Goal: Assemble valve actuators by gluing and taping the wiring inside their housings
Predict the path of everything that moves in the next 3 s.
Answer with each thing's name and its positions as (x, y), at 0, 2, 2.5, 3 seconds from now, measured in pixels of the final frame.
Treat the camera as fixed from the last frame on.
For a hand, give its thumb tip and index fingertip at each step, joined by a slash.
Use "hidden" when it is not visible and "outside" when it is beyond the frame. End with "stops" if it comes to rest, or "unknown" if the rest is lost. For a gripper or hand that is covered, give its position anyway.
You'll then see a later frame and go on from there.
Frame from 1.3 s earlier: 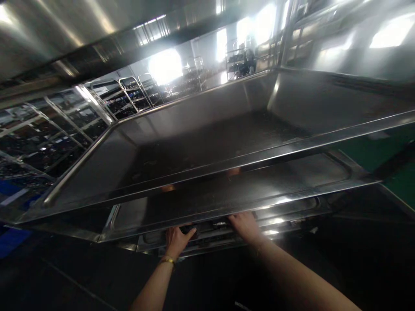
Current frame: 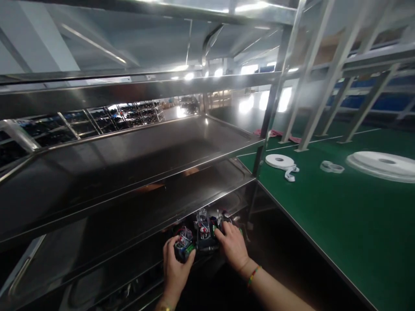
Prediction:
pair of black valve actuators: (213, 232) outside hidden hidden
left hand: (191, 248)/(179, 238) (244, 226)/(237, 221) unknown

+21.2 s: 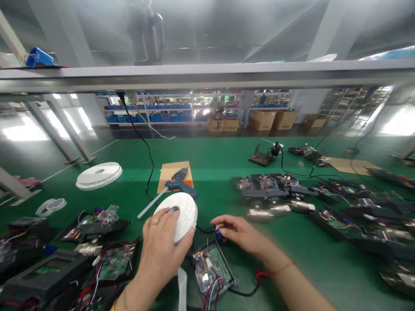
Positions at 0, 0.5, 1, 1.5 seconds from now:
white tape roll: (176, 217) (175, 214) (178, 217) (187, 217)
small blue cap: (219, 234) (218, 229) (216, 225) (212, 231)
left hand: (186, 227)/(180, 213) (185, 225)/(181, 212) (189, 229)/(184, 214) (195, 231)/(193, 215)
right hand: (218, 230)/(211, 225) (226, 228)/(216, 230) (218, 228)/(216, 224) (215, 235)/(209, 230)

